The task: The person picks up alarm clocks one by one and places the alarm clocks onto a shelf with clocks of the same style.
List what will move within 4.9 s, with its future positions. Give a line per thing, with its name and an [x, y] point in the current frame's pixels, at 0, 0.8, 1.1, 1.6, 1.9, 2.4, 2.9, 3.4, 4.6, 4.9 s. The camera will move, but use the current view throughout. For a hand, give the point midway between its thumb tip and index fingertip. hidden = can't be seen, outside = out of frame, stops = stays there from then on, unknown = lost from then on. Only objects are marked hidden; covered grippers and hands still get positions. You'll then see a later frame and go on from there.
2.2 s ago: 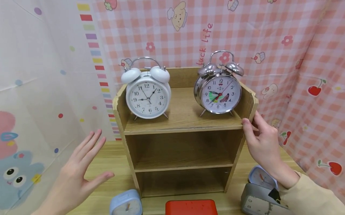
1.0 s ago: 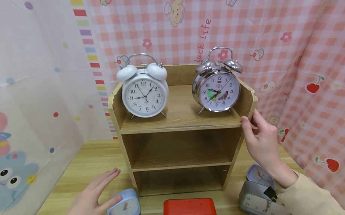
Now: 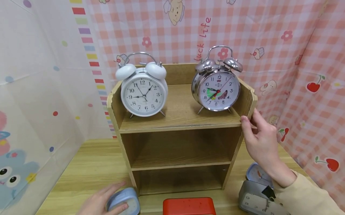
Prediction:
light blue square alarm clock: [124, 203] [124, 203] [124, 202] [124, 203] [123, 202] [124, 200] [132, 192] [142, 180] [151, 156] [152, 152]
left hand: [129, 190] [130, 193] [130, 192] [131, 194] [129, 194] [131, 191] [140, 185] [149, 174] [159, 152] [159, 149]

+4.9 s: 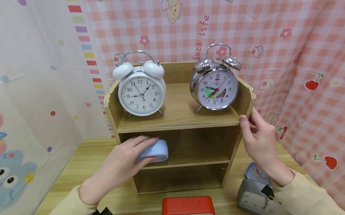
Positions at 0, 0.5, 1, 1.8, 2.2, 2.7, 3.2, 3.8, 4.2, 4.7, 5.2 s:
light blue square alarm clock: [150, 152] [150, 151] [149, 149] [149, 147] stops
left hand: [158, 148] [159, 146] [158, 145] [158, 139] [153, 140] [148, 137] [148, 135] [148, 135] [154, 143] [154, 153] [130, 146]
right hand: [237, 112] [237, 113] [237, 112] [237, 112] [237, 113] [237, 112] [237, 113] [237, 113] [236, 113] [237, 112] [247, 113]

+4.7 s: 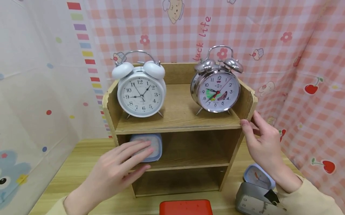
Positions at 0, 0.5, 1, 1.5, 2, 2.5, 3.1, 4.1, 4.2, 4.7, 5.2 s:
light blue square alarm clock: [259, 177] [259, 177] [259, 177] [259, 177] [259, 177] [257, 177] [257, 177] [261, 159] [261, 158] [259, 158] [248, 166]
left hand: [153, 155] [129, 148] [106, 125] [111, 104] [113, 98] stops
right hand: [238, 115] [247, 116] [251, 129] [252, 153] [255, 164] [255, 168] [255, 167] [261, 153] [262, 152] [265, 152] [262, 161]

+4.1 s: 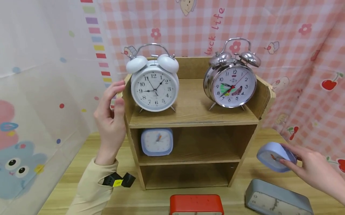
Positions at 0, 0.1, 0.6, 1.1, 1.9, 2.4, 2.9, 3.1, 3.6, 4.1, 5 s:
light blue square alarm clock: [277, 157] [278, 156] [281, 156] [275, 164] [248, 162] [234, 153] [226, 146] [226, 146] [223, 145] [222, 145] [221, 142]
right hand: [273, 150] [275, 150] [279, 150] [277, 159] [251, 163] [237, 152] [227, 144] [226, 143] [221, 141] [219, 140] [216, 136]

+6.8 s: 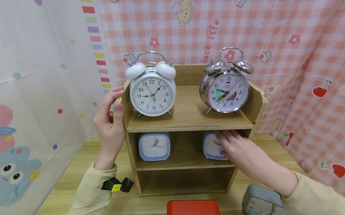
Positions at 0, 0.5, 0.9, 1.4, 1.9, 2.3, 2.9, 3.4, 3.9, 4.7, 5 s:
right hand: [214, 140] [215, 139] [215, 137] [210, 147] [205, 172] [199, 189] [194, 201] [197, 202] [200, 206] [200, 205] [197, 204]

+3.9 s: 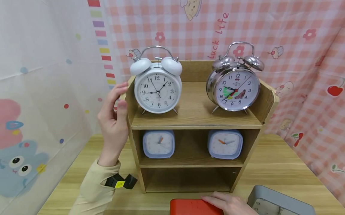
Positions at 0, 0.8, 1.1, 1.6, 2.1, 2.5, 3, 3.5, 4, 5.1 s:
red rectangular alarm clock: [197, 208] [196, 208] [194, 208] [191, 204] [185, 199] [177, 193] [172, 183] [169, 180] stops
right hand: [204, 205] [203, 204] [201, 203] [196, 201] [190, 195] [183, 190] [178, 180] [174, 176] [176, 175] [179, 171]

